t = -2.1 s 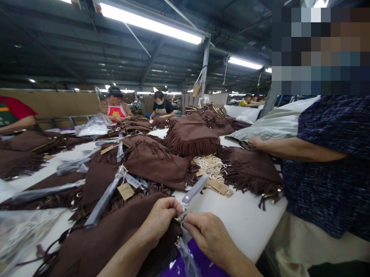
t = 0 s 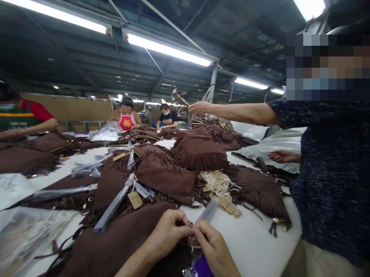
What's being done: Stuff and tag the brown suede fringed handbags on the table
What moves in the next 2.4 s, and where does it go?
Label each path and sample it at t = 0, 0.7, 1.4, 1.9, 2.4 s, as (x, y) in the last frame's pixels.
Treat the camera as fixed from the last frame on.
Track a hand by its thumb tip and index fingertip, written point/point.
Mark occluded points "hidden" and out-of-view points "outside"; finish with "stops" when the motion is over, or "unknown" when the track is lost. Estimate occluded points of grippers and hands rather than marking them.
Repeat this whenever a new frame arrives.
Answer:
brown suede fringed handbag: (124, 243) (125, 244) (124, 245) (123, 247) (121, 251)
left hand: (193, 233)/(191, 233) (190, 229)/(189, 234) (187, 233)/(185, 231) (185, 229)/(183, 226) (184, 224)/(184, 227)
right hand: (191, 226)/(194, 243) (192, 231)/(195, 243) (205, 274)/(193, 252) outside/(187, 264) (201, 276)/(189, 253)

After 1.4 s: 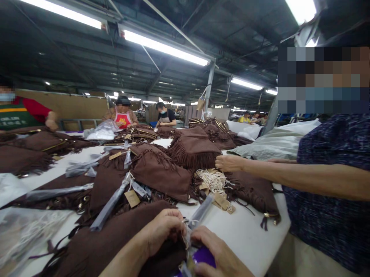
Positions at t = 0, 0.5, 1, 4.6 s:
brown suede fringed handbag: (121, 242) (120, 245) (118, 249) (170, 218)
plastic-wrapped wrist strap: (201, 212) (201, 212) (201, 212) outside
left hand: (183, 229)/(181, 228) (181, 225)/(179, 223) (180, 221)/(180, 223) (154, 232)/(150, 227)
right hand: (200, 267)/(188, 247) outside/(183, 258) (196, 269)/(184, 248) unknown

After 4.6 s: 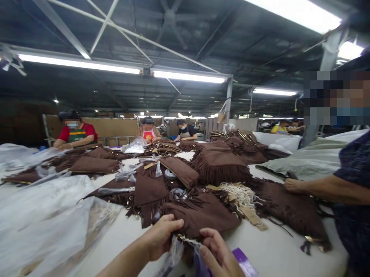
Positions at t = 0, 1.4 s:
brown suede fringed handbag: (199, 215) (200, 234)
plastic-wrapped wrist strap: (172, 258) (132, 255)
left hand: (188, 222)/(183, 222) outside/(185, 273)

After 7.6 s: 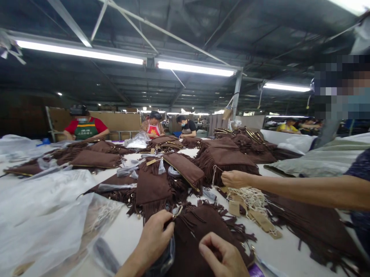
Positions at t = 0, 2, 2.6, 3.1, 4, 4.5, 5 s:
brown suede fringed handbag: (203, 237) (197, 261) (192, 256) (191, 250) stops
left hand: (171, 223)/(175, 230) (193, 240)/(197, 253) (185, 256)/(183, 247) (166, 260)/(172, 248) (163, 265)/(172, 244) (164, 261)/(172, 261) (157, 269)/(164, 274)

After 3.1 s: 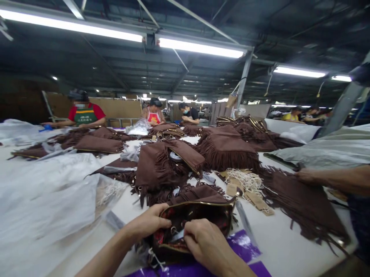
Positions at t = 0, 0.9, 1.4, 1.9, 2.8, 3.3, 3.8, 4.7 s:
brown suede fringed handbag: (191, 222) (194, 223) (194, 222) (193, 222) (191, 212) (188, 212) (189, 213) (190, 216)
left hand: (168, 229)/(174, 219) (166, 232)/(174, 216) (166, 229)/(174, 230) (161, 236)/(166, 239) (177, 229)/(180, 224) (183, 226)/(181, 233) (188, 228)/(176, 235) (181, 234)/(183, 244)
right hand: (190, 236)/(186, 243) (184, 237)/(179, 240) (180, 242)/(181, 243) (180, 243)/(181, 243) (180, 197)/(178, 206) (199, 197)/(190, 203) (179, 212)/(178, 214) (183, 226)/(185, 233)

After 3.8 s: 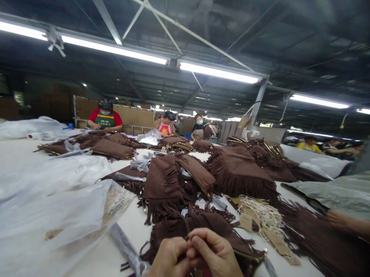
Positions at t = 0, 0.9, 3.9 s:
brown suede fringed handbag: (202, 242) (203, 245) (189, 234)
left hand: (200, 261)/(186, 266) (191, 266)/outside (174, 273)/(189, 268)
right hand: (193, 238)/(189, 240) (196, 256)/(196, 266) (261, 260)/(238, 242)

